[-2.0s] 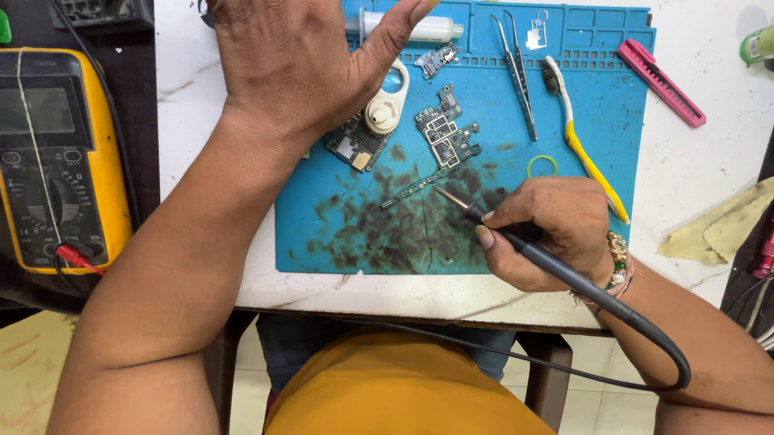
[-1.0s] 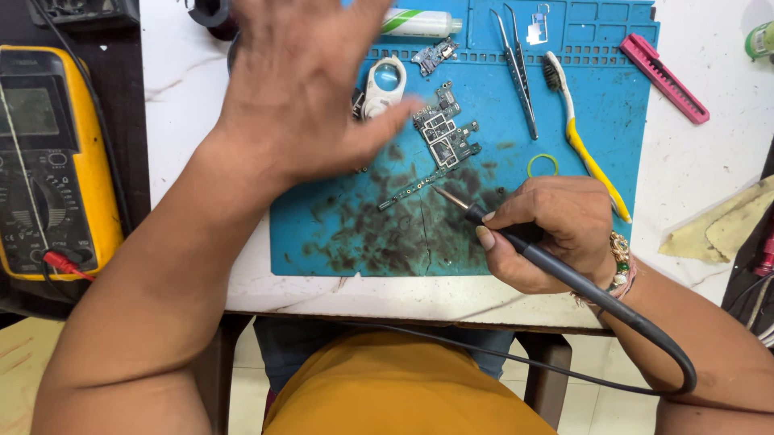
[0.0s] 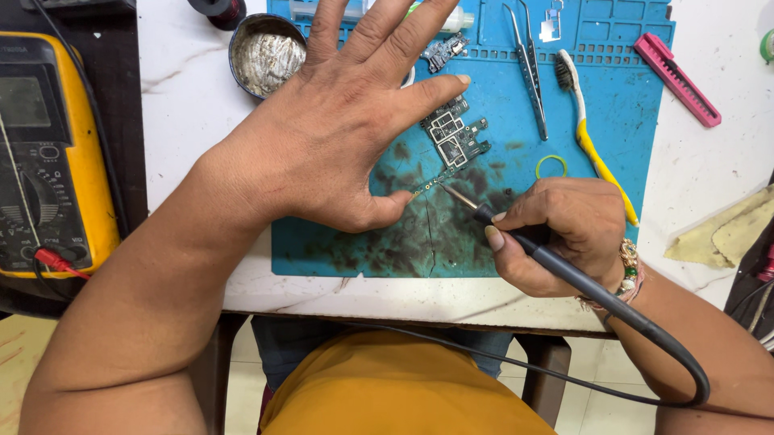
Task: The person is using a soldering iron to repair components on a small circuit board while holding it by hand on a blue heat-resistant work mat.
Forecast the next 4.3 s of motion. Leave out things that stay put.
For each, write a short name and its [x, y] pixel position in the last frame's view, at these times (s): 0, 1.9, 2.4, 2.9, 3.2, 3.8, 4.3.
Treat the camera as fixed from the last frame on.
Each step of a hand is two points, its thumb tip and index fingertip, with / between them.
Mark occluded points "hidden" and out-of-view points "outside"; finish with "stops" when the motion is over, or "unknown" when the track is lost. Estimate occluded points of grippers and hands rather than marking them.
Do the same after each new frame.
left hand: [402, 197]/[451, 82] [422, 92]/outside unknown

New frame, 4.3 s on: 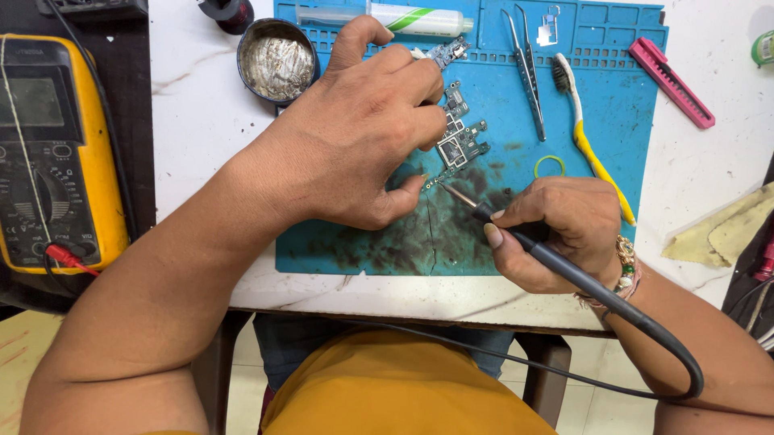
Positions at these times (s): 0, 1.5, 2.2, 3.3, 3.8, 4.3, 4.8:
black-handled soldering iron: [530, 247] [555, 241] [659, 135] [546, 223] [542, 220] stops
phone circuit board with long thin arm: [451, 139] [449, 139] [434, 134] [442, 120] stops
left hand: [416, 183]/[420, 140] [417, 195]/[417, 145] [427, 197]/[394, 193] [411, 184]/[423, 144] [413, 195]/[423, 152] [414, 195]/[430, 149] [416, 199]/[432, 150]
right hand: [495, 225]/[509, 223] [527, 216]/[541, 210] [638, 111]/[635, 98] [512, 207]/[526, 200] [504, 207]/[518, 197] stops

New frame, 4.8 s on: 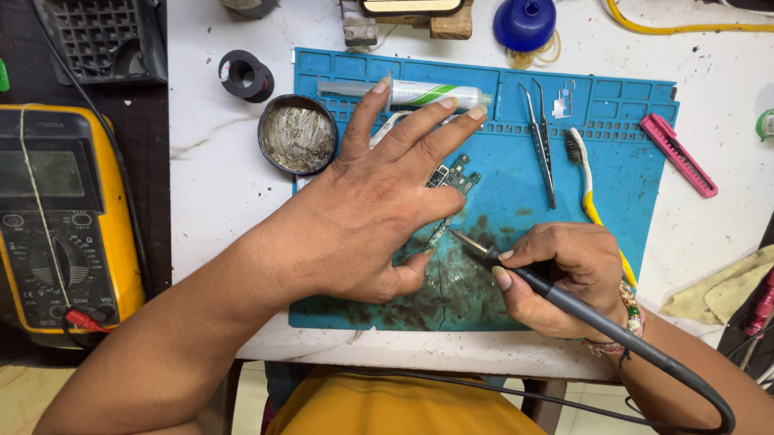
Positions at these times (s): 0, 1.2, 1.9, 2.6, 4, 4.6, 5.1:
white folding magnifier loupe: [385, 130] [385, 130] [385, 130] hidden [420, 177] [446, 198] [442, 211]
left hand: [421, 262]/[438, 216] [416, 260]/[433, 216] [414, 261]/[430, 221] [415, 228]/[437, 166] [425, 211]/[419, 156] [441, 230]/[443, 183] [437, 242]/[440, 195]

